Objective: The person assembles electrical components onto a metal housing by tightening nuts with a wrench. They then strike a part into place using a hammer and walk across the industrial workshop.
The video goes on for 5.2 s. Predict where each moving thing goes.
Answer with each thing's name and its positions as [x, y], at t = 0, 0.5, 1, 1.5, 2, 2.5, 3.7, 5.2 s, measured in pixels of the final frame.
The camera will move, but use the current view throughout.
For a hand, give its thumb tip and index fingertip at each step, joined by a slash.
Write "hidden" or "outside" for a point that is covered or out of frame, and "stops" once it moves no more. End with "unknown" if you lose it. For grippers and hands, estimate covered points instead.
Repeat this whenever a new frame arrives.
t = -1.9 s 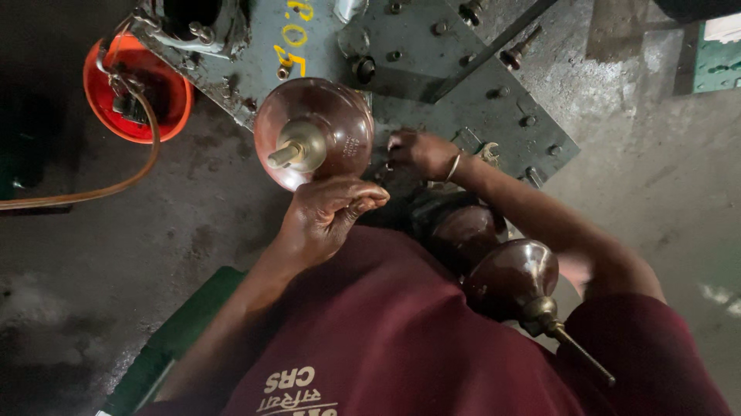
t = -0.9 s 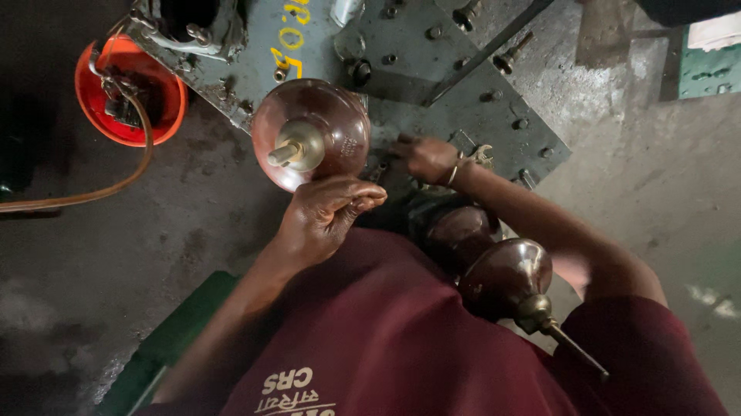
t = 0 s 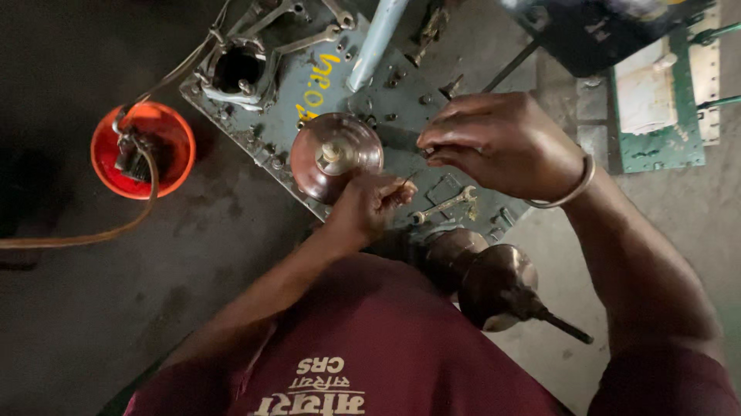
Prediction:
left hand: [405, 196]/[407, 192] [408, 196]/[416, 188] [414, 198]/[418, 194] [415, 192]/[418, 188] [405, 197]/[419, 188] [416, 206]/[418, 199] [169, 221]/[164, 219] [191, 72]/[192, 73]
right hand: [428, 166]/[423, 147] [427, 192]/[421, 172] [424, 177]/[433, 158] [450, 142]/[454, 126] [420, 178]/[416, 152] [426, 189]/[427, 182] unknown

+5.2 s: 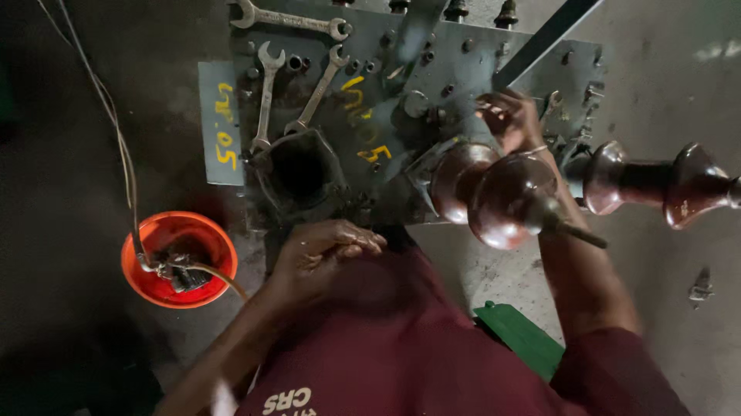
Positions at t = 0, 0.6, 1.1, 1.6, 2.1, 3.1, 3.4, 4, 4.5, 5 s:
handful of small metal nuts: hidden hidden hidden hidden hidden hidden hidden [404, 199] [405, 203] [408, 216]
left hand: [360, 248]/[366, 249] [371, 229]/[379, 228] [374, 243]/[381, 241] [373, 249]/[381, 249] [376, 244]/[384, 241] [399, 204]/[400, 196] [404, 213]/[408, 204] [406, 212]/[404, 208] [406, 218]/[401, 219] [406, 221]/[407, 215]
right hand: [492, 99]/[484, 92] [446, 56]/[444, 54] [430, 65]/[423, 58] [388, 83]/[380, 81] [368, 79]/[362, 75] [426, 189]/[403, 188] [432, 184]/[406, 192] [432, 202]/[412, 204] [434, 225]/[408, 213] [445, 195]/[441, 176]

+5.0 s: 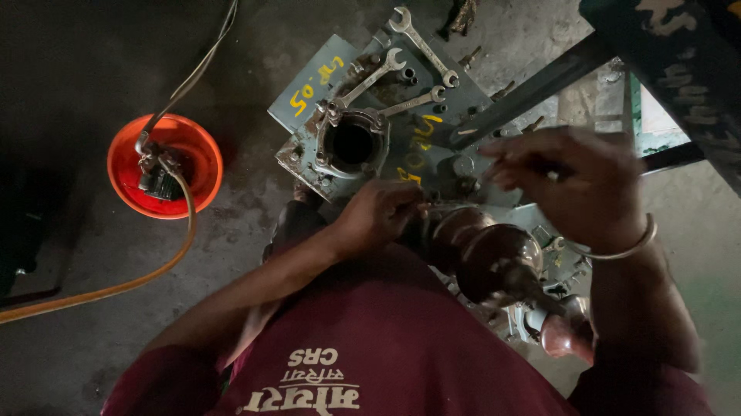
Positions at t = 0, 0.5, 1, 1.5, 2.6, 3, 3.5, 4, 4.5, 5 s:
handful of small metal nuts: [425, 206] [427, 205] [428, 206] [421, 207] hidden hidden hidden hidden [430, 186] [435, 197]
left hand: [420, 209]/[425, 204] [421, 213]/[421, 204] [425, 214]/[431, 204] [424, 223]/[432, 201] [422, 222]/[432, 209] [410, 217]/[421, 198] [408, 203]/[419, 194] [419, 181]/[430, 174] [427, 190]/[439, 181] [413, 204]/[433, 191]
right hand: [492, 163]/[497, 149] [468, 192]/[463, 190] [482, 197]/[475, 188] [446, 109]/[443, 96] [437, 91]/[436, 85] [422, 83]/[419, 78] [424, 108]/[430, 105] [484, 134]/[479, 119] [477, 170]/[467, 155] [464, 206]/[453, 183]

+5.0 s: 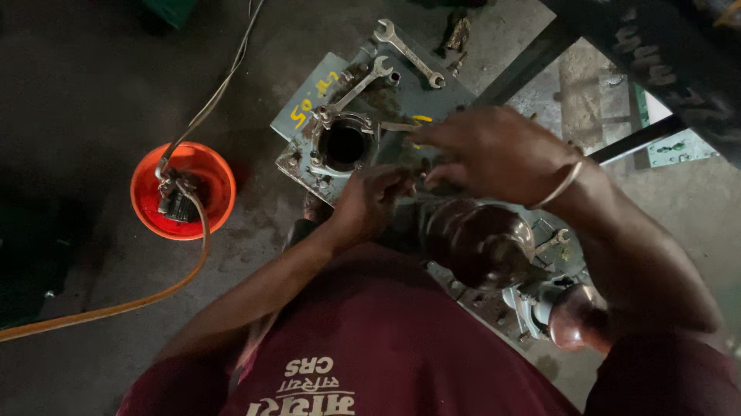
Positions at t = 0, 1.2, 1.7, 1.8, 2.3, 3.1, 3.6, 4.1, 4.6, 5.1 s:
thin metal wire piece: hidden [410, 359] outside hidden hidden hidden [549, 387] hidden hidden hidden
left hand: [396, 187]/[414, 173] [342, 249]/[360, 215] [376, 307]/[387, 296] [396, 314]/[405, 308] [481, 343]/[486, 329] [546, 305]/[546, 292] [553, 321]/[554, 314] [543, 316]/[548, 312] [538, 320]/[548, 314] [526, 324]/[542, 317]
right hand: [431, 171]/[420, 152] [433, 355]/[449, 356] outside outside outside outside [547, 394]/[544, 388] [532, 348]/[534, 336] [538, 343]/[543, 334] [543, 348]/[557, 342]

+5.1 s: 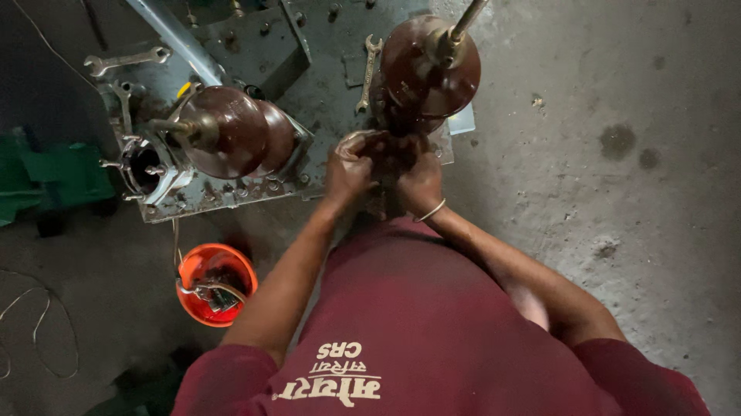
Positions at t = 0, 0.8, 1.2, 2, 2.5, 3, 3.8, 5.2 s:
left hand: [371, 152]/[379, 133] [425, 210]/[437, 203] [415, 145]/[425, 144] [404, 129]/[406, 114] [408, 125]/[406, 113] [406, 126]/[409, 117] [401, 123]/[403, 117] [406, 117]/[403, 123]
right hand: [389, 157]/[395, 141] [426, 171]/[420, 169] [431, 182]/[417, 162] [435, 179]/[436, 165] [452, 121]/[457, 112] [436, 124]/[441, 119] [435, 126]/[423, 110] [420, 138]/[419, 122]

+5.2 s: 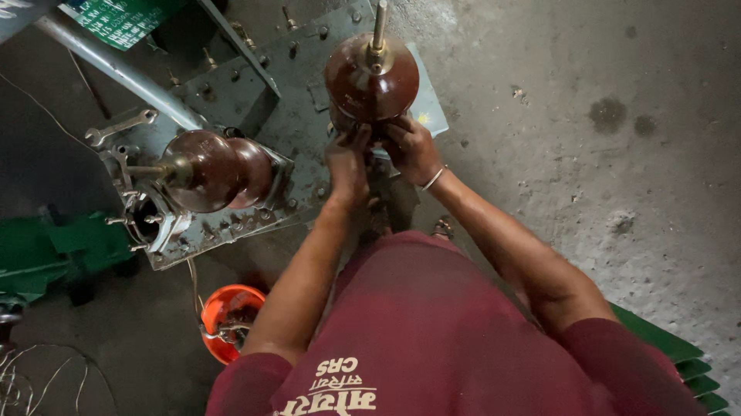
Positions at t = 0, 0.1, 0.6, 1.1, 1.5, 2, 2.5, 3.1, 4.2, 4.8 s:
small brassy open-ended wrench: hidden hidden hidden hidden hidden [332, 96] [332, 96] [332, 96] [342, 94] [304, 126]
left hand: [365, 125]/[365, 131] [366, 125]/[366, 132] [363, 127]/[368, 128] [363, 127]/[367, 128] [360, 129]/[367, 128] [367, 129]/[369, 121] [379, 131]/[383, 137] [375, 128]/[378, 140] [343, 116]/[334, 112] [316, 149]/[330, 149]
right hand: [381, 141]/[376, 127] [380, 139]/[377, 126] [387, 137]/[382, 121] [371, 136]/[372, 117] [382, 141]/[371, 121] [375, 128]/[394, 101] [388, 135]/[385, 119] [385, 127]/[378, 111] [455, 166]/[458, 164] [443, 164]/[442, 161]

